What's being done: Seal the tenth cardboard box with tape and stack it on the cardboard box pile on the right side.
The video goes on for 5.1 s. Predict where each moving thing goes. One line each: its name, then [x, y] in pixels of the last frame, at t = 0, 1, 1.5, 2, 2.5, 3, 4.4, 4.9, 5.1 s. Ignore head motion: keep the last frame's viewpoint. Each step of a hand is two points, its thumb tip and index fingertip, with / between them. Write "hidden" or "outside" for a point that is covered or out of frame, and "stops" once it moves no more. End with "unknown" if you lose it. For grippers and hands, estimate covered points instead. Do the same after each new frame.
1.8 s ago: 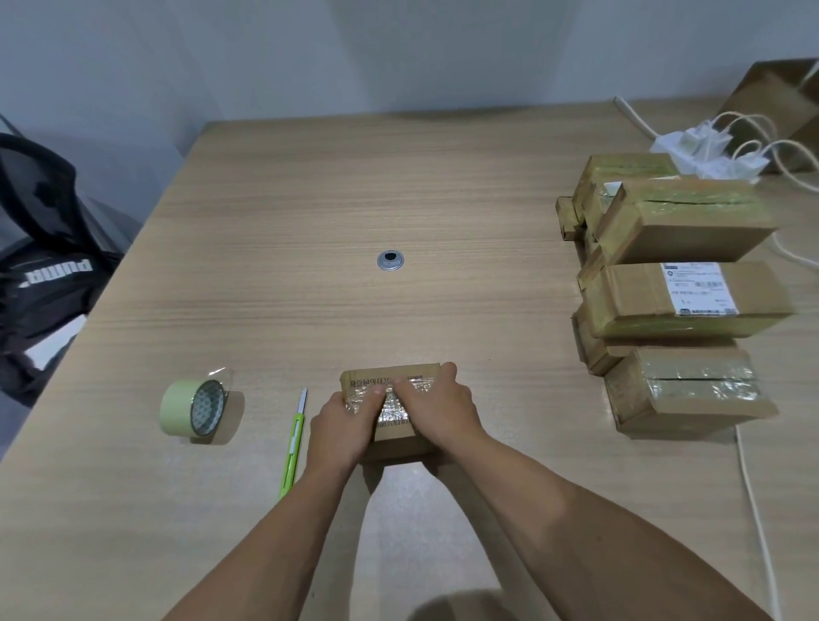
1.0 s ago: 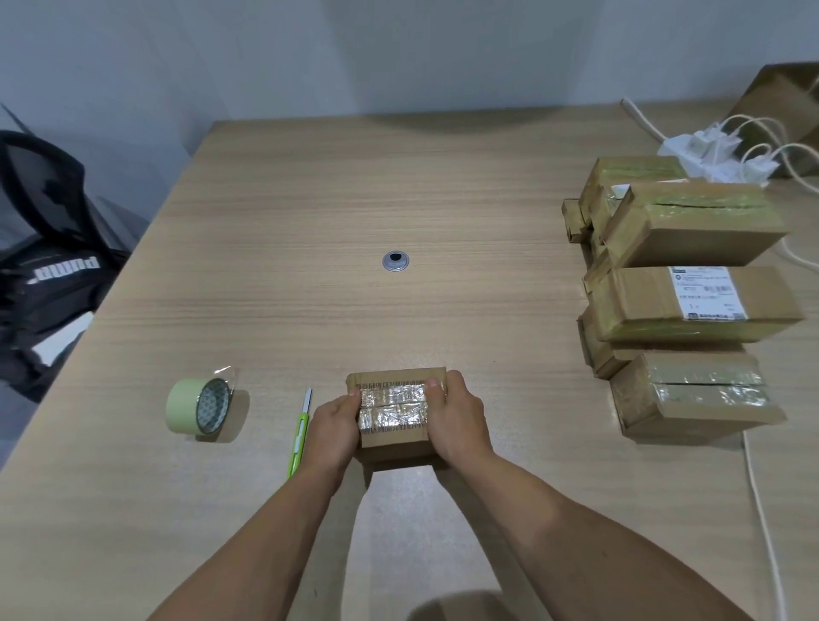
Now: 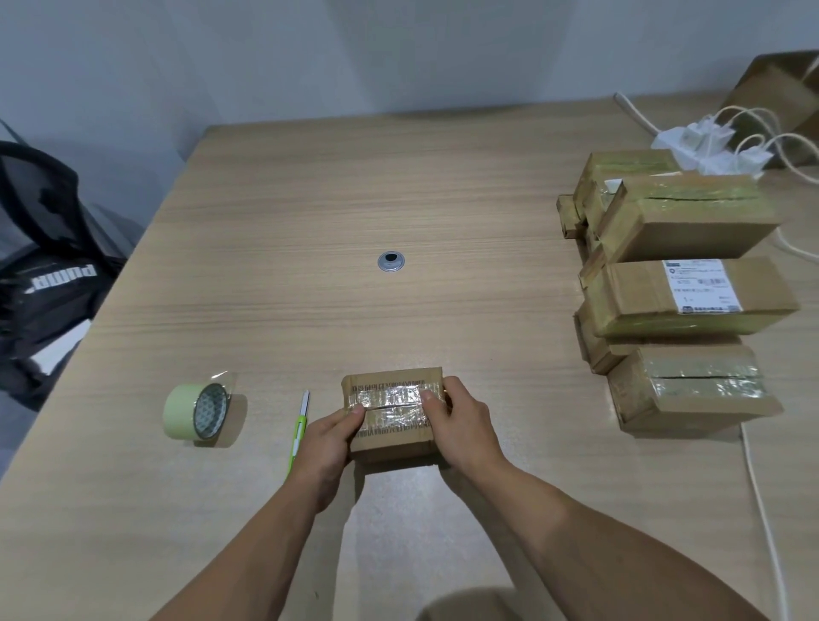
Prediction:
small taped cardboard box: [395, 415] [400, 402] [388, 412] [380, 413] [380, 412] [381, 414] [381, 413] [380, 416] [370, 420]
left hand: [362, 410]/[378, 413] [337, 409]/[363, 410] [339, 382]/[361, 387] [344, 389]/[353, 376] [329, 376]/[354, 396] [338, 408]/[358, 383] [337, 388]/[361, 383] [336, 395]/[358, 398] [321, 408]/[343, 410]
right hand: [429, 388]/[427, 396] [453, 386]/[438, 385] [410, 388]/[417, 367] [396, 383]/[397, 370] [418, 366]/[407, 365] [422, 403]/[398, 382] [409, 375]/[406, 374] [414, 376]/[408, 362] [414, 377]/[419, 355]

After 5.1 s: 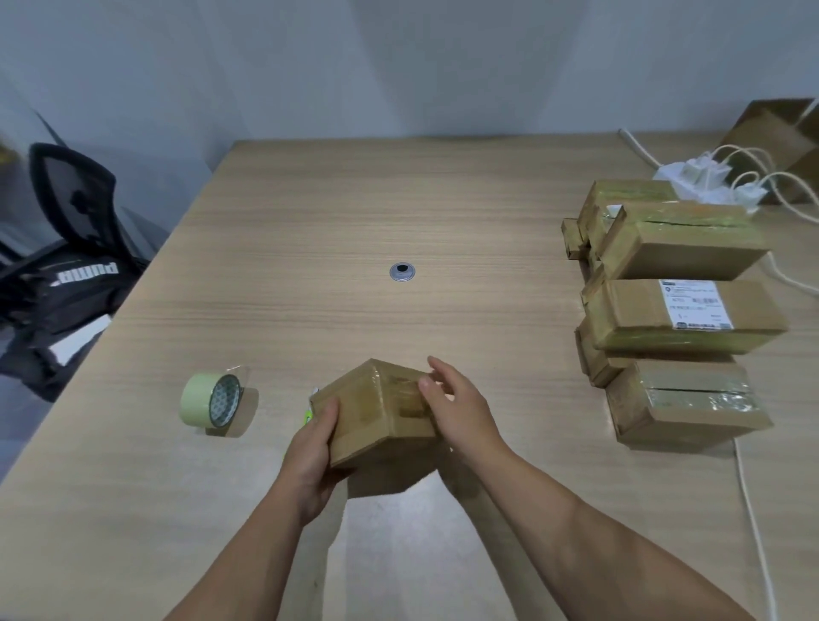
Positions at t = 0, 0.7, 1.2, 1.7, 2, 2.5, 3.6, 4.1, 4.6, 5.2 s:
small taped cardboard box: [377, 414] [403, 421] [403, 424] [378, 436] [374, 451] [357, 447] [472, 477] [685, 512] [780, 459] [758, 388]
left hand: [333, 399]/[351, 404] [390, 400]/[371, 401] [358, 405]/[373, 418] [312, 437]/[331, 440] [329, 439]/[360, 447] [309, 426]/[329, 439] [417, 465]/[436, 465] [636, 501]/[650, 503] [737, 450]/[770, 454] [708, 374]/[722, 359]
right hand: [422, 373]/[427, 355] [401, 400]/[444, 381] [437, 399]/[438, 384] [439, 421]/[417, 423] [434, 435]/[409, 437] [394, 397]/[379, 413] [537, 467]/[508, 475] [750, 508]/[714, 507] outside/[795, 438] outside/[789, 372]

